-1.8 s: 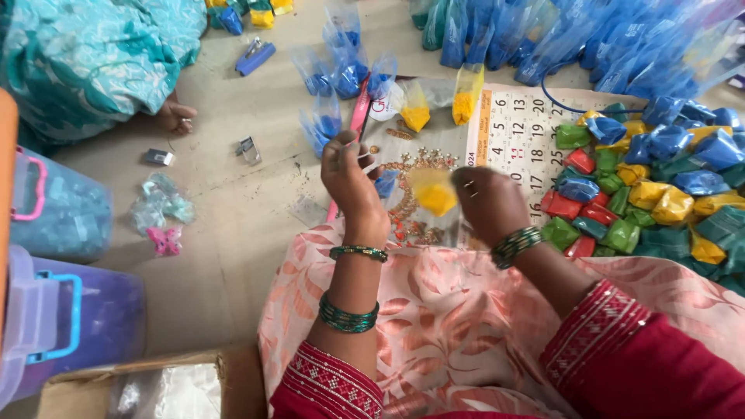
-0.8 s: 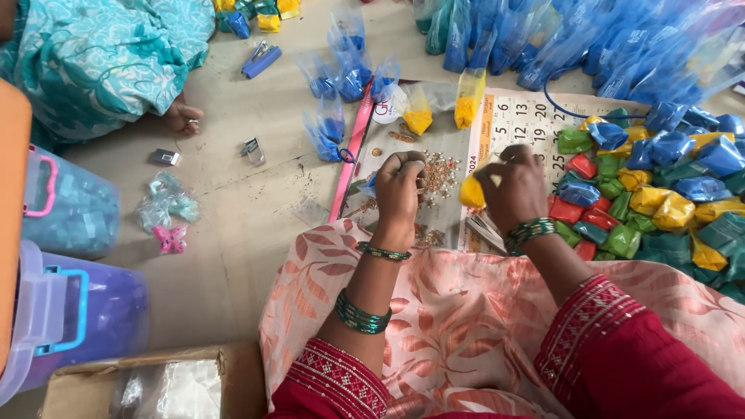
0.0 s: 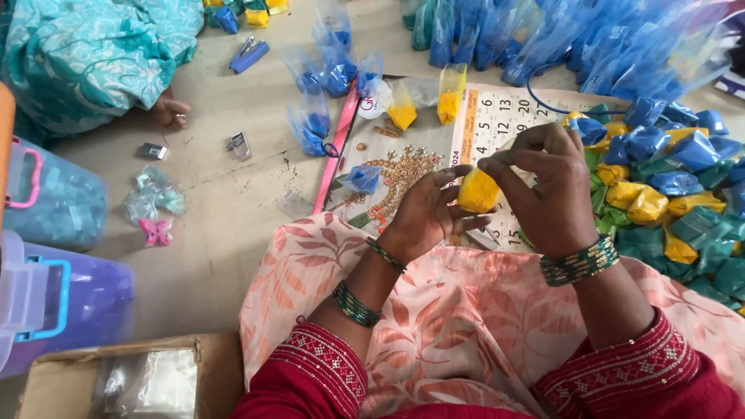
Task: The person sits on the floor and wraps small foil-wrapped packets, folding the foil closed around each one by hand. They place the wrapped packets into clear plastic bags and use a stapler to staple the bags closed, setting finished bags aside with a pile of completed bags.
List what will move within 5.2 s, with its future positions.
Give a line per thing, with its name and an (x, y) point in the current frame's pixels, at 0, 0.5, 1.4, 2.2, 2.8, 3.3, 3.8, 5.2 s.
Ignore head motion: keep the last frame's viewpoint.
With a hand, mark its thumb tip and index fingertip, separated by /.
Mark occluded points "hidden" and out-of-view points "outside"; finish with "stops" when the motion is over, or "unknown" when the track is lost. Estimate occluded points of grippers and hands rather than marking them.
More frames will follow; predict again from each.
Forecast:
small clear bag of yellow powder: (478, 190) (488, 181) (481, 194) (491, 174) (477, 171) (495, 185) (487, 187) (461, 174)
left hand: (440, 172)/(468, 171) (463, 190)/(479, 169) (462, 196)/(458, 198) (449, 185)/(466, 182) (452, 190)/(458, 189) (474, 211)/(482, 187) (476, 209)/(484, 199) (468, 212)/(476, 192)
right hand: (490, 171)/(494, 160) (526, 142)/(532, 138) (493, 170)/(504, 174) (528, 160)/(536, 155) (527, 156)/(534, 150) (527, 173)/(528, 161) (532, 168)/(527, 157) (474, 201)/(483, 183)

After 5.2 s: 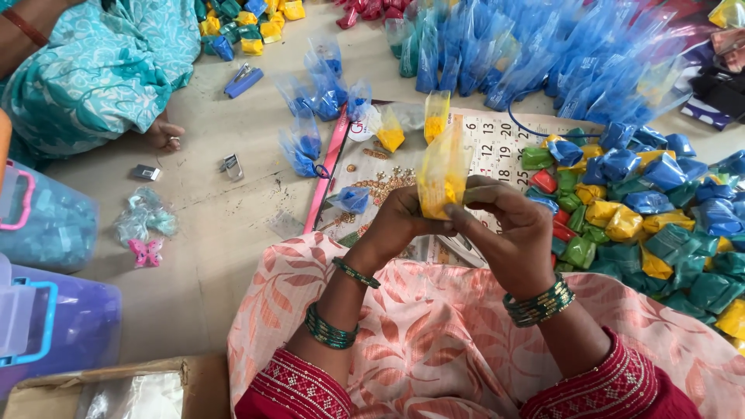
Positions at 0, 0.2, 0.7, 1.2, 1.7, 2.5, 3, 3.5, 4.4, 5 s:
small clear bag of yellow powder: (441, 190) (446, 196) (472, 191) (472, 199) (460, 206) (447, 223) (448, 214) (427, 217) (420, 228) (415, 228)
left hand: (450, 225)/(456, 207) (453, 232)/(462, 211) (455, 219)/(447, 198) (469, 213)/(457, 197) (452, 194)/(449, 192) (449, 193)/(445, 193) (448, 197)/(442, 194) (416, 188)/(412, 183) (404, 185)/(398, 179) (406, 190)/(402, 184)
right hand: (453, 215)/(460, 198) (457, 211)/(463, 191) (495, 183)/(498, 177) (488, 189)/(490, 181) (477, 195)/(478, 188) (472, 194)/(472, 191) (468, 193)/(470, 182) (437, 202)/(436, 195) (425, 220)/(425, 215) (424, 220)/(425, 216)

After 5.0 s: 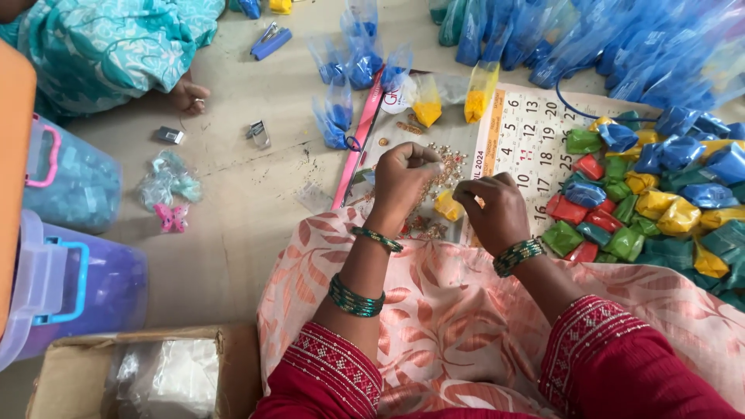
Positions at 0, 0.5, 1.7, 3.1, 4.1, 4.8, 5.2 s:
small clear bag of yellow powder: (448, 205) (449, 205) (491, 192) (478, 184) (506, 204) (493, 194) (496, 196)
left hand: (442, 165)/(438, 159) (442, 173)/(441, 165) (492, 163)/(492, 163) (467, 150)/(467, 157) (503, 171)/(505, 171) (491, 161)/(490, 164) (490, 164)/(497, 154)
right hand: (459, 198)/(460, 193) (461, 198)/(461, 198) (519, 176)/(515, 159) (490, 183)/(497, 176) (532, 163)/(538, 155) (517, 171)/(515, 160) (528, 165)/(520, 154)

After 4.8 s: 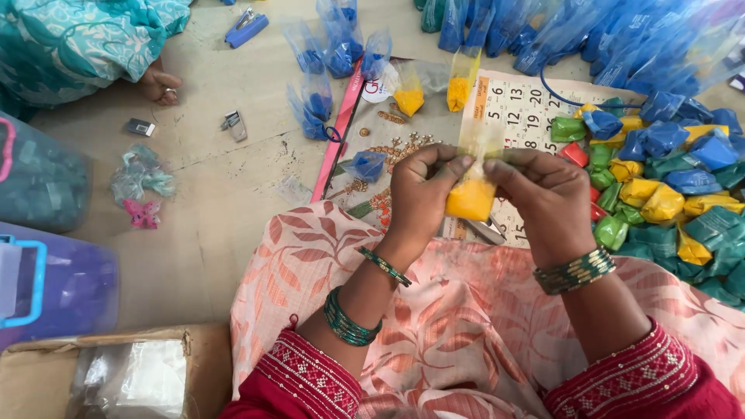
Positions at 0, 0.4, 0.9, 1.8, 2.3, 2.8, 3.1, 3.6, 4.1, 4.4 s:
small clear bag of yellow powder: (470, 194) (473, 196) (463, 202) (440, 202) (441, 198) (437, 199) (441, 199) (441, 198) (473, 206) (477, 203)
left hand: (468, 160)/(467, 162) (466, 163)/(473, 152) (449, 163)/(461, 159) (416, 159)/(418, 149) (420, 165)/(423, 155) (421, 166)/(425, 157) (423, 168)/(426, 158) (426, 177)/(435, 162) (475, 196)/(475, 181) (477, 182)/(474, 183)
right hand: (493, 170)/(492, 159) (505, 164)/(497, 152) (495, 169)/(484, 158) (454, 197)/(453, 193) (455, 196)/(456, 193) (455, 194)/(457, 194) (456, 195)/(459, 193) (456, 195)/(461, 191) (507, 176)/(506, 167) (501, 175)/(497, 160)

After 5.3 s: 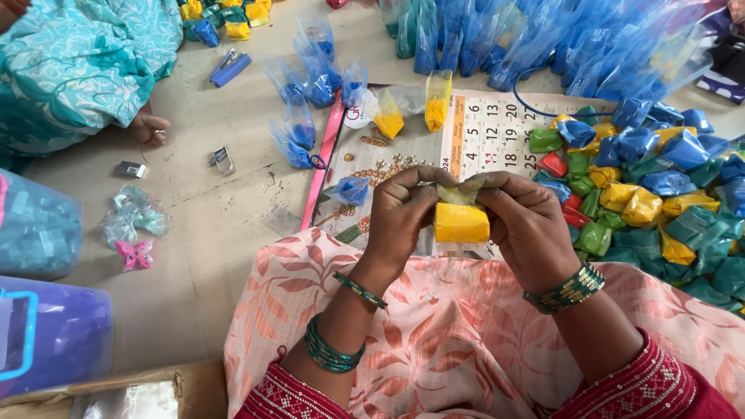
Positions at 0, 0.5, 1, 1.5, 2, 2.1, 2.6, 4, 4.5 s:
small clear bag of yellow powder: (461, 219) (459, 221) (454, 217) (449, 219) (453, 225) (452, 226) (444, 216) (457, 223) (454, 223)
left hand: (439, 185)/(451, 184) (439, 188)/(452, 192) (451, 196)/(453, 183) (445, 191)/(451, 178) (443, 185)/(454, 182) (441, 184)/(452, 185) (439, 187)/(443, 167) (439, 198)/(451, 183) (452, 195)/(453, 181)
right hand: (486, 190)/(470, 185) (477, 202)/(477, 190) (474, 197)/(473, 170) (479, 188)/(467, 182) (471, 198)/(465, 187) (468, 199)/(462, 188) (464, 214)/(459, 199) (476, 195)/(464, 191) (480, 192)/(467, 188)

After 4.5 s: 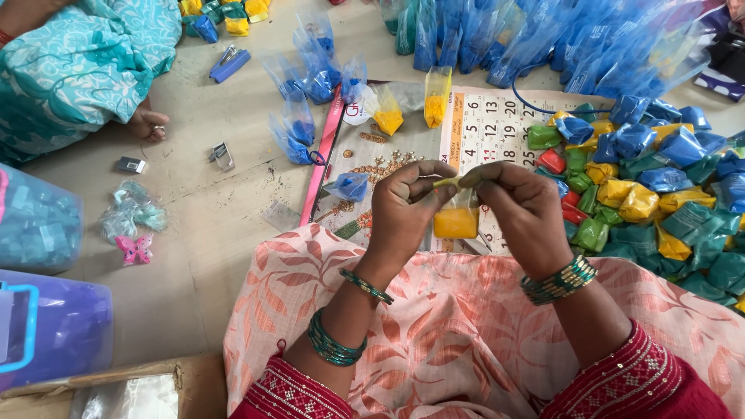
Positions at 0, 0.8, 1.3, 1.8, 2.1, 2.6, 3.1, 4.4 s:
left hand: (453, 189)/(454, 175) (438, 182)/(449, 173) (438, 183)/(450, 186) (448, 184)/(451, 173) (451, 185)/(455, 183) (444, 186)/(448, 186) (431, 185)/(436, 185) (446, 202)/(438, 192)
right hand: (481, 186)/(468, 182) (476, 188)/(466, 176) (474, 192)/(466, 179) (477, 187)/(471, 178) (474, 189)/(468, 176) (472, 190)/(467, 178) (476, 191)/(468, 180) (456, 201)/(455, 195)

